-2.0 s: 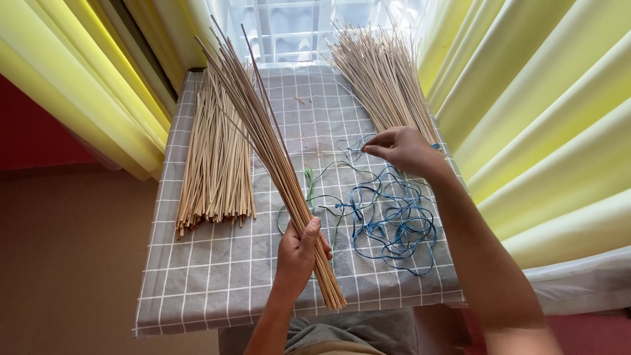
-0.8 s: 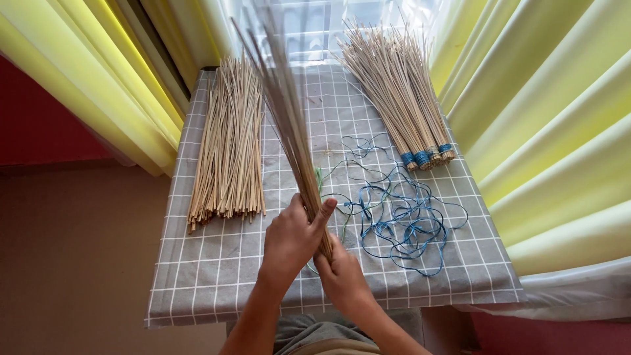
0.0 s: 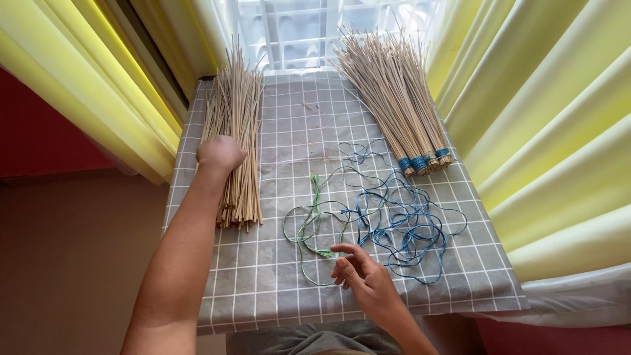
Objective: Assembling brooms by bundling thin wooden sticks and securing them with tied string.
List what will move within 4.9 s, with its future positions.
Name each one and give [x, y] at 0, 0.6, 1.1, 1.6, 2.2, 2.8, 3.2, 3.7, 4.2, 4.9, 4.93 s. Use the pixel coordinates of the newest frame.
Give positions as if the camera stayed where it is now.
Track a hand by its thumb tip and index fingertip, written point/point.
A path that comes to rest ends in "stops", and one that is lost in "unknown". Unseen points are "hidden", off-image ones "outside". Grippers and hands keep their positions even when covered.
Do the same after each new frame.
bundle of thin wooden sticks: [395, 108] [395, 108] [395, 108] [395, 108] [395, 108] [395, 108] [395, 108] [395, 108] [396, 104] [413, 92] [413, 95]
blue binding string: [418, 163] [418, 163] [418, 163] [418, 163] [418, 163] [418, 163] [418, 163] hidden hidden [451, 181] [455, 190]
left hand: [243, 150]/[229, 159] [247, 156]/[229, 165] [261, 152]/[227, 156] [262, 158]/[248, 132] [270, 151]/[245, 130] [261, 146]/[221, 134] [257, 141]/[237, 135] [308, 219]/[320, 219] [316, 241]/[327, 241] [325, 241]/[337, 240] [326, 241]/[338, 239]
right hand: [340, 260]/[331, 251] [341, 262]/[331, 253] [342, 263]/[331, 254] [343, 264]/[332, 254] [344, 265]/[332, 255] [343, 265]/[331, 257] [398, 189]/[390, 189] [405, 144]/[421, 136] [403, 126]/[432, 104] [442, 143]/[445, 144] [444, 152]/[437, 154]

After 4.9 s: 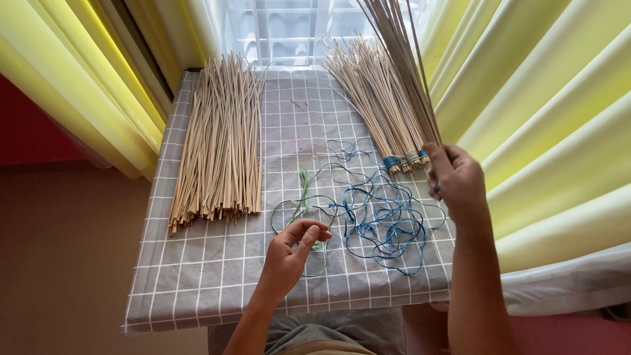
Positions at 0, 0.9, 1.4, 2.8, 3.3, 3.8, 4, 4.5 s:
bundle of thin wooden sticks: [414, 84] [288, 158] [301, 159] [189, 168] [210, 160] [203, 153] [235, 155] [267, 164]
blue binding string: [436, 185] [312, 273] [310, 275] [333, 251] [333, 273] [387, 254] [445, 199] [404, 206]
left hand: [316, 230]/[327, 229] [307, 192]/[309, 199] [315, 196]/[315, 203] [269, 200]/[275, 198] [288, 208]/[293, 207] [253, 189]/[262, 193] [268, 200]/[275, 207] [289, 212]/[295, 219]
right hand: [428, 149]/[421, 151] [330, 262]/[327, 250] [320, 278]/[318, 268] [347, 244]/[327, 248] [327, 242]/[321, 241] [385, 225]/[375, 227] [422, 187]/[426, 185] [384, 203]/[387, 192]

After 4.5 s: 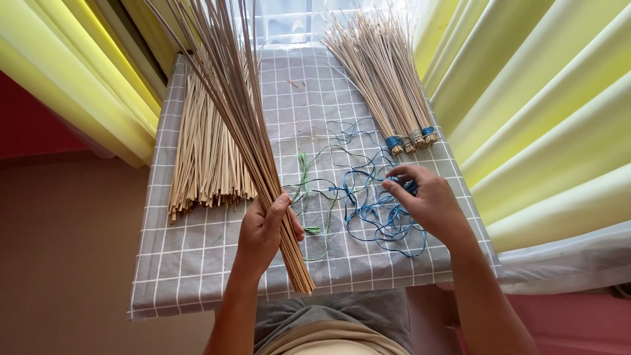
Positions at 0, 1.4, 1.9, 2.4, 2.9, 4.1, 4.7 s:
bundle of thin wooden sticks: [251, 148] [290, 149] [275, 133] [221, 102] [223, 114] hidden hidden
blue binding string: [402, 187] [313, 216] stops
left hand: [283, 197]/[290, 204] [312, 202]/[315, 209] [302, 181]/[289, 195] [233, 122]/[217, 135] [231, 126]/[210, 133] [248, 122]/[222, 99] [262, 136]/[264, 123]
right hand: [382, 185]/[387, 173] [300, 255]/[299, 268] [285, 248]/[287, 255] [312, 261]/[297, 253] [315, 263]/[299, 257] [315, 265]/[297, 264] [314, 266]/[298, 263]

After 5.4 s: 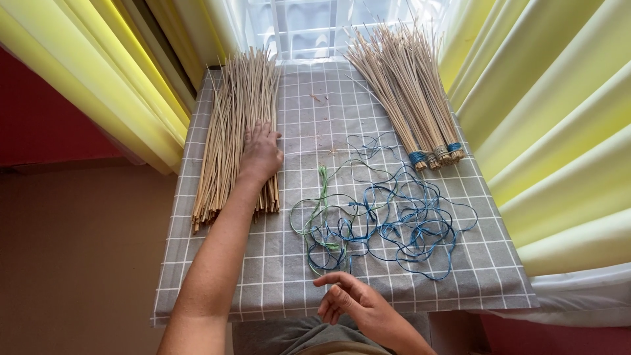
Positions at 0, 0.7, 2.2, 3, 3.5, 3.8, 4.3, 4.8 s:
bundle of thin wooden sticks: [390, 106] [390, 106] [400, 93] [307, 169] [309, 162] [320, 161] [313, 159] [231, 152]
blue binding string: [416, 158] [416, 158] hidden [354, 293] [323, 282] [322, 280] [322, 273] [341, 258]
left hand: [281, 152]/[283, 135] [255, 130]/[229, 124] [332, 260]/[343, 258] [334, 209]/[341, 212] [330, 195]/[328, 194] [338, 194]/[330, 192] [332, 188]/[327, 188] [293, 190]/[295, 193]
right hand: [333, 288]/[316, 284] [330, 289]/[313, 285] [410, 121]/[441, 100] [358, 257]/[336, 262] [337, 280]/[335, 269] [332, 281]/[330, 275] [336, 276]/[334, 266] [358, 249]/[344, 245]

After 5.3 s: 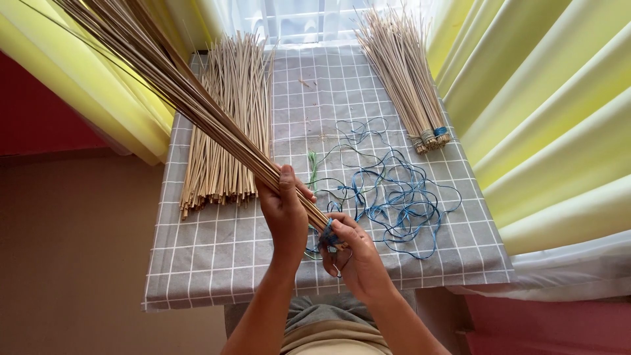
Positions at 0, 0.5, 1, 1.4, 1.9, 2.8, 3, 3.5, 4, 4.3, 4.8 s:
bundle of thin wooden sticks: [217, 126] [185, 133] [166, 147] [195, 129] [193, 136] [188, 143] [192, 139] [183, 146] [179, 146] [201, 138] [199, 141]
blue binding string: [331, 237] [315, 218] [308, 211] [329, 217] [329, 225] [328, 219] [332, 221] [340, 235] [397, 199] [308, 220] [296, 232]
left hand: [287, 171]/[288, 173] [252, 162]/[256, 165] [235, 165]/[234, 162] [273, 171]/[274, 168] [260, 167]/[259, 165] [259, 169]/[256, 168] [271, 171]/[270, 169] [251, 167]/[249, 167] [238, 175]/[238, 175] [248, 181]/[251, 181] [243, 186]/[248, 183]
right hand: [334, 224]/[326, 220] [333, 243]/[323, 257] [436, 187]/[424, 201] [322, 210]/[320, 194] [329, 226]/[323, 211] [358, 199]/[344, 190] [338, 203]/[321, 188] [339, 217]/[332, 211] [382, 192]/[386, 184] [297, 232]/[298, 212] [278, 244]/[270, 235]

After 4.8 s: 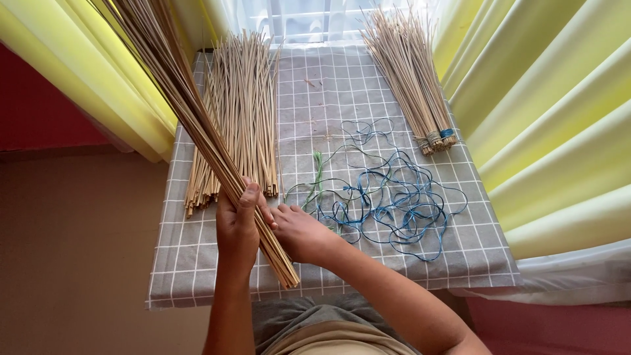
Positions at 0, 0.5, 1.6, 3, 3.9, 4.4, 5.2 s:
bundle of thin wooden sticks: [207, 140] [200, 142] [292, 127] [243, 115] hidden hidden hidden
blue binding string: [305, 232] [292, 244] stops
left hand: [250, 186]/[255, 183] [244, 186]/[247, 185] [331, 178]/[312, 193] [260, 124]/[233, 133] [282, 148]/[257, 101] [279, 141]/[256, 100] [276, 134]/[275, 116]
right hand: [282, 244]/[275, 235] [305, 261]/[279, 220] [311, 241]/[312, 239] [339, 252]/[331, 240] stops

